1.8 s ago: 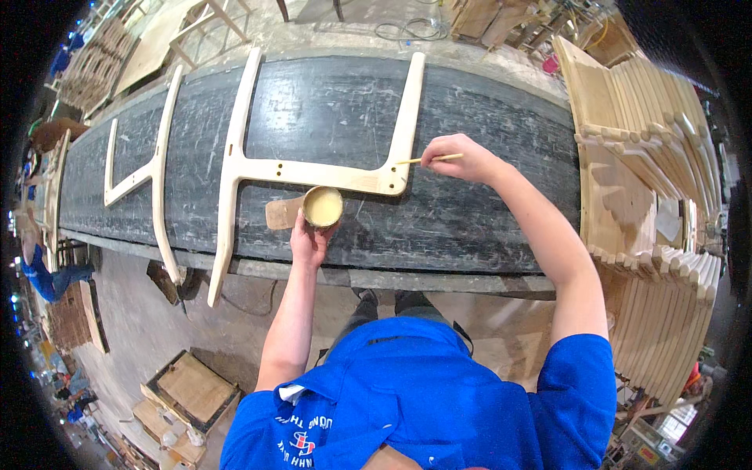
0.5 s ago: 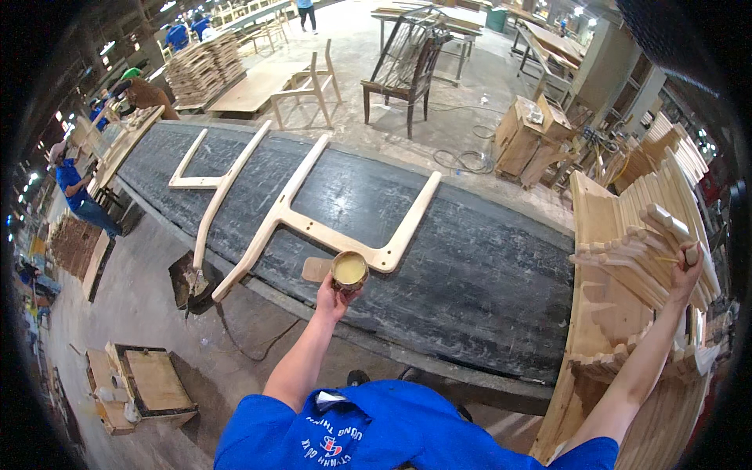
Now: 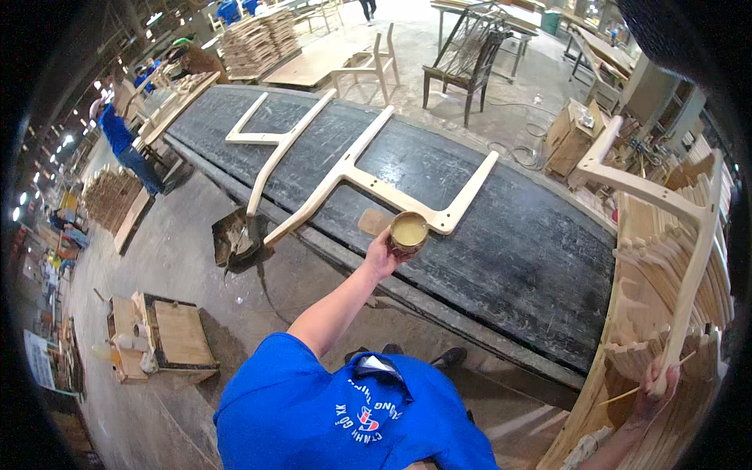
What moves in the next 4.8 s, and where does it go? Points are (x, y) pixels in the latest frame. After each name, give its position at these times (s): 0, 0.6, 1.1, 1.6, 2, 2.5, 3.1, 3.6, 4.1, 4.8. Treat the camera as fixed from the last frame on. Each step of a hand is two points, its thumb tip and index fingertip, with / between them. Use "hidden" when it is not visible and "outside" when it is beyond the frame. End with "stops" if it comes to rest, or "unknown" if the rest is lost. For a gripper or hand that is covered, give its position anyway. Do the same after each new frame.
cup of yellow glue with wooden handle: (408, 231) (404, 257) (463, 266) (482, 259) (476, 245) (473, 241) (418, 260) (423, 263) (434, 259) (516, 263)
thin wooden glue stick: (646, 383) (626, 335) (608, 304) (525, 242) (524, 245) (532, 232) (503, 229) (510, 219) (512, 224) (562, 261)
light wooden chair side frame: (658, 194) (540, 267) (535, 273) stops
left hand: (390, 226)/(406, 224) (390, 253)/(404, 251) (448, 258)/(460, 258) (465, 248)/(474, 252) (458, 234)/(468, 238) (456, 232)/(466, 235) (404, 255)/(415, 252) (409, 259)/(419, 255) (420, 253)/(431, 251) (502, 255)/(510, 257)
right hand: (670, 367)/(662, 358) (556, 401)/(558, 386) (611, 296)/(599, 305) (522, 239)/(521, 244) (535, 243)/(531, 242) (538, 227)/(537, 233) (500, 228)/(504, 230) (507, 217)/(511, 220) (513, 226)/(511, 225) (567, 259)/(565, 260)

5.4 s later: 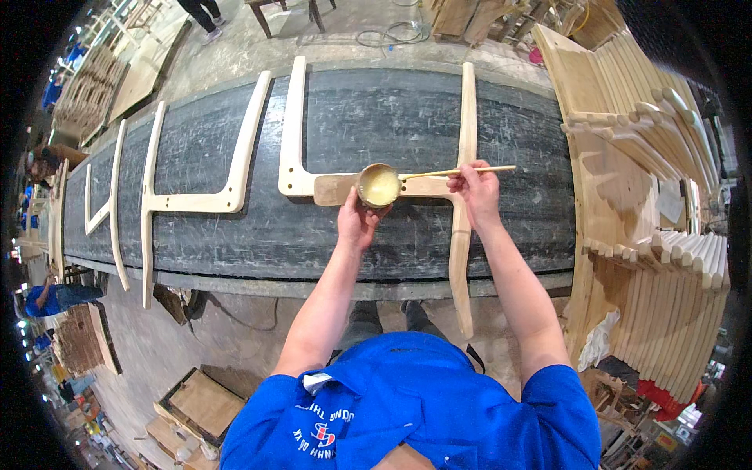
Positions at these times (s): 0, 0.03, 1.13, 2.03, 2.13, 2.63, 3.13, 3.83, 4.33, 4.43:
cup of yellow glue with wooden handle: (378, 187) (374, 188) (327, 219) (408, 201) (421, 200) (448, 186) (422, 184) (393, 208) (386, 212) (385, 213)
thin wooden glue stick: (458, 172) (458, 170) (422, 162) (464, 181) (479, 180) (509, 187) (514, 154) (480, 155) (488, 161) (499, 168)
left hand: (348, 188)/(367, 182) (346, 189)/(365, 183) (308, 225)/(321, 213) (379, 203)/(392, 195) (394, 201)/(408, 194) (424, 188)/(436, 181) (400, 186)/(413, 178) (371, 215)/(382, 201) (365, 219)/(377, 205) (365, 219)/(377, 206)
right hand: (461, 163)/(461, 168) (462, 161)/(462, 166) (416, 163)/(423, 164) (457, 183)/(460, 185) (475, 176)/(472, 183) (517, 180)/(513, 186) (510, 149)/(513, 155) (476, 154)/(481, 155) (487, 166)/(484, 164) (503, 172)/(499, 172)

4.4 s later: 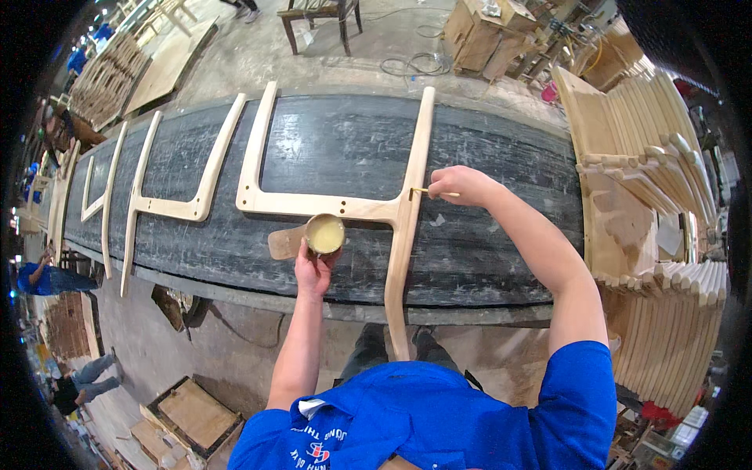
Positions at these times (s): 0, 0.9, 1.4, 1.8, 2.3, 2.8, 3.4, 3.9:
cup of yellow glue with wooden handle: (324, 235) (431, 271) (440, 271) (390, 297) (329, 342) (405, 273) (352, 275) (271, 369)
thin wooden glue stick: (436, 193) hidden hidden hidden (565, 203) (561, 200) (488, 209) hidden
light wooden chair side frame: hidden hidden hidden hidden (544, 221) (544, 252) (485, 222) (527, 159)
left hand: (303, 238)/(318, 227) (412, 268)/(423, 253) (420, 270)/(431, 254) (373, 295)/(379, 278) (314, 345)/(318, 327) (382, 276)/(397, 262) (325, 283)/(341, 265) (261, 392)/(262, 367)
right hand: (440, 197)/(436, 197) (700, 285)/(706, 283) unknown

